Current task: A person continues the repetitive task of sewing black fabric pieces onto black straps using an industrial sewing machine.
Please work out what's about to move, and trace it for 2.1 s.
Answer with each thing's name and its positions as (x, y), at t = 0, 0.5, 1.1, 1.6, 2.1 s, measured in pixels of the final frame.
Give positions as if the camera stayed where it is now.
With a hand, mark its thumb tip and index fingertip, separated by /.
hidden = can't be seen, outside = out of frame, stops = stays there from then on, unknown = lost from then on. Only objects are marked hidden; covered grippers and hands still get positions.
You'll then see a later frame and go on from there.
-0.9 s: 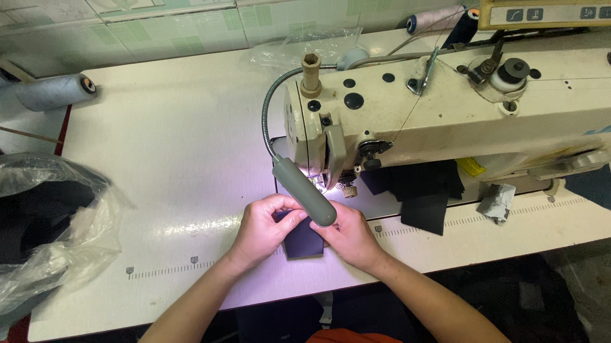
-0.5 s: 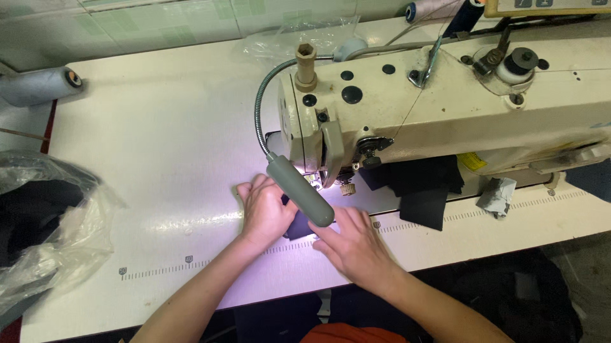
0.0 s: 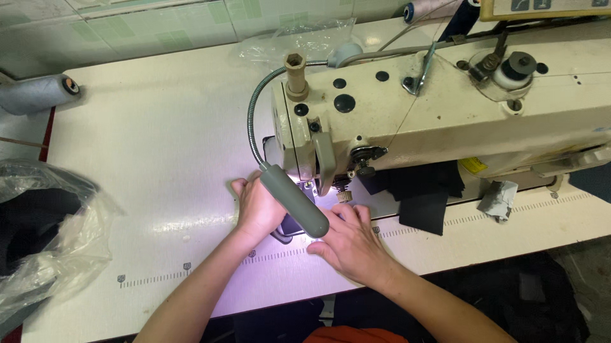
left hand: (277, 197)/(284, 196) (275, 197)/(282, 197) (289, 190)/(282, 195) (291, 186)/(286, 192) (304, 223)/(298, 222)
right hand: (307, 252)/(316, 232) (306, 248)/(310, 210) (306, 247)/(313, 223) (307, 245)/(310, 221) (329, 241)/(326, 228)

